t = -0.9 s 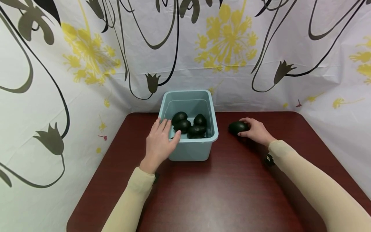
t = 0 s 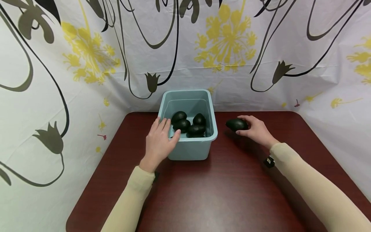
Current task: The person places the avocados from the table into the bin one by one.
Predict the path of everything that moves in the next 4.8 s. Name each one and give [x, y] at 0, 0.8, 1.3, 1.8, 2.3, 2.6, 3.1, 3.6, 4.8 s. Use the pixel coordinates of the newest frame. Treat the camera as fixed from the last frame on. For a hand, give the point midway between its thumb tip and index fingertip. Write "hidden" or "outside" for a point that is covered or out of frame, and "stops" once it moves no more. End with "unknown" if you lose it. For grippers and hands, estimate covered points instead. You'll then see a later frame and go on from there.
dark green avocado: [237, 125] [235, 120] [233, 118] [231, 116] [226, 114] [223, 113] [216, 114] [207, 118] [194, 134]
right hand: [240, 125] [239, 121] [238, 119] [236, 116] [232, 114] [229, 113] [222, 114] [213, 118] [210, 120]

